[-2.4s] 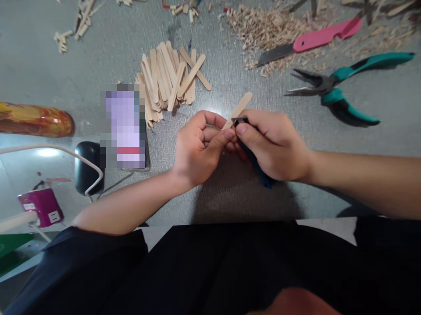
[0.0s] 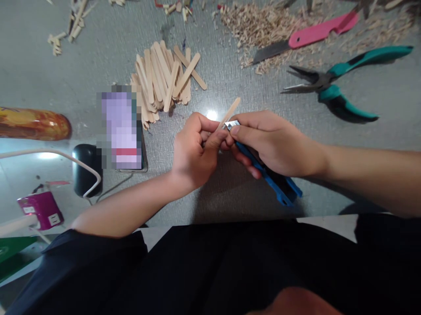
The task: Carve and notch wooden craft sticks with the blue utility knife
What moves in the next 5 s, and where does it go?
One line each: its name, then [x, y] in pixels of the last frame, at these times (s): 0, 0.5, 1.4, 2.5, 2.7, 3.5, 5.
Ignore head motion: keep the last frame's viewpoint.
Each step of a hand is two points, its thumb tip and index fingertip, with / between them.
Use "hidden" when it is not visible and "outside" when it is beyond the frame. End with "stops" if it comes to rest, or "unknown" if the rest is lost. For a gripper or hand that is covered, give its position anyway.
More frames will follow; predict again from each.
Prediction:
wooden craft stick: [223, 123] [225, 127] [221, 120] [223, 121] [224, 124] [223, 120] [187, 106]
blue utility knife: [263, 168] [267, 172] [258, 159] [254, 162] [257, 165] [254, 157] [232, 128]
left hand: [231, 128]/[219, 133] [233, 132]/[219, 140] [234, 124]/[215, 133] [229, 124]/[216, 132] [230, 129]/[217, 134] [234, 119]/[214, 132] [187, 97]/[184, 115]
right hand: [214, 131]/[234, 147] [213, 135]/[241, 152] [215, 129]/[233, 146] [214, 128]/[233, 145] [214, 132]/[234, 148] [216, 125]/[233, 144] [224, 145]/[221, 89]

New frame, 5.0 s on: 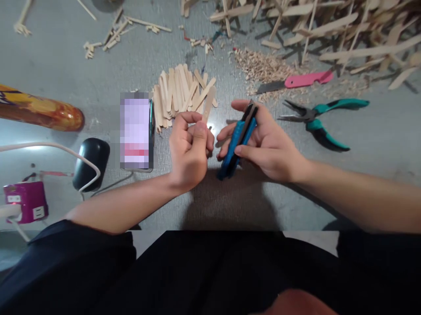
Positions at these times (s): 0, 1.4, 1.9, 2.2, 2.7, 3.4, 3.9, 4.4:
wooden craft stick: [205, 118] [218, 124] [223, 128] [228, 136] [231, 171] [234, 164] stops
blue utility knife: [238, 141] [245, 154] [249, 159] [252, 154] [264, 171] stops
left hand: [208, 112]/[199, 125] [223, 125]/[216, 135] [229, 130]/[229, 139] [233, 147]/[228, 113] [251, 204]/[237, 195] [231, 202]/[242, 172] [234, 204]/[242, 168] [234, 203]/[244, 169]
right hand: [230, 154]/[232, 109] [232, 139]/[242, 129] [224, 137]/[231, 143] [225, 135]/[236, 136] [231, 166]/[246, 168] [237, 164]/[243, 169] [237, 165]/[243, 166] [238, 165]/[245, 167]

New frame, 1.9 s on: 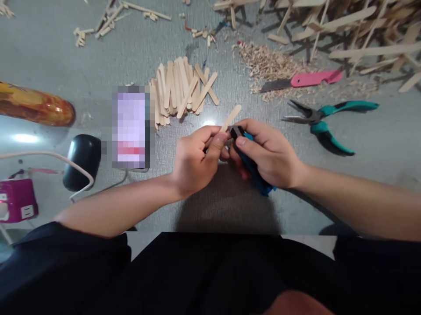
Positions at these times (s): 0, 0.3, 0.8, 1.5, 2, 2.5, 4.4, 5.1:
wooden craft stick: [224, 129] [229, 137] [231, 174] [233, 165] [232, 164] [233, 163] [228, 159] [247, 142]
blue utility knife: [251, 163] [254, 158] [265, 175] [266, 176] [264, 174] [265, 174] [279, 189] [274, 183]
left hand: [231, 131]/[230, 140] [234, 149]/[230, 112] [250, 209]/[236, 200] [229, 204]/[241, 174] [232, 206]/[242, 169] [232, 204]/[244, 170] [226, 191]/[236, 172] [262, 151]/[247, 155]
right hand: [225, 138]/[232, 145] [226, 136]/[238, 137] [231, 168]/[246, 171] [236, 166]/[242, 171] [236, 166]/[243, 168] [238, 166]/[245, 168] [235, 165]/[244, 180] [251, 144]/[257, 163]

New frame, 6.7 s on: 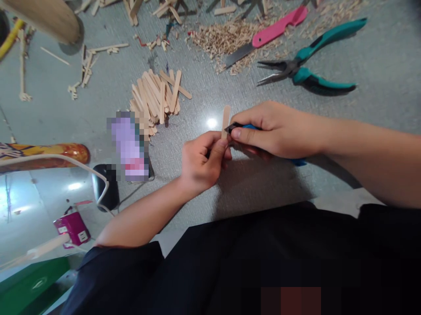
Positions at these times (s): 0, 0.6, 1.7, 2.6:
left hand: [232, 140]/[230, 153] [232, 135]/[232, 145] [230, 132]/[229, 138] [232, 132]/[229, 141]
right hand: [221, 142]/[243, 149] [229, 133]/[244, 147] [230, 130]/[248, 143] [226, 133]/[248, 146]

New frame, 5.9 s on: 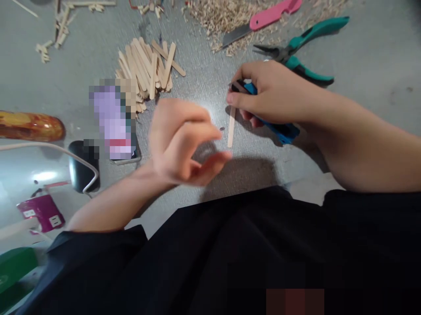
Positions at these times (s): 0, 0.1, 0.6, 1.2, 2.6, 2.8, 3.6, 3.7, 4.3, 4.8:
blue utility knife: [266, 114] [267, 116] [269, 114] [268, 122] [296, 121] [292, 119] [279, 114] [277, 109] [274, 111] [277, 113]
left hand: [236, 156]/[221, 124] [237, 148]/[226, 114] [233, 144]/[231, 110] [225, 142]/[235, 111] [228, 137]/[233, 113] [226, 140]/[236, 109] [225, 141]/[236, 109] [224, 142]/[238, 108] [224, 141]/[234, 109] [225, 140]/[234, 109]
right hand: [223, 105]/[235, 100] [227, 97]/[240, 97] [244, 113]/[255, 118] [240, 127]/[249, 126] [234, 110]/[249, 121] unknown

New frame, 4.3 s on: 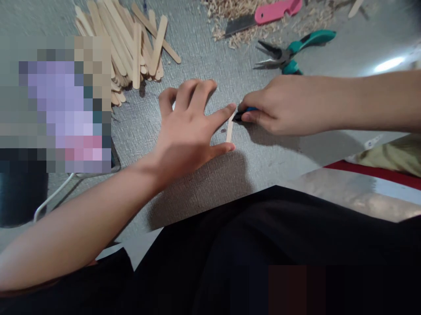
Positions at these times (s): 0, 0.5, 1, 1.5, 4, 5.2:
wooden craft stick: [230, 126] [230, 126] [232, 127] [239, 126] [244, 126] [235, 128]
blue utility knife: [273, 114] [274, 116] [274, 117] [280, 120] [309, 135] [290, 126]
left hand: [223, 143]/[235, 109] [225, 143]/[235, 109] [227, 147]/[236, 110] [225, 153]/[234, 134] [223, 165]/[246, 134] [221, 161]/[233, 137]
right hand: [239, 116]/[248, 122] [239, 118]/[248, 118] [236, 122]/[245, 131] [248, 124]/[254, 126] [240, 117]/[259, 132] [240, 125]/[248, 136]

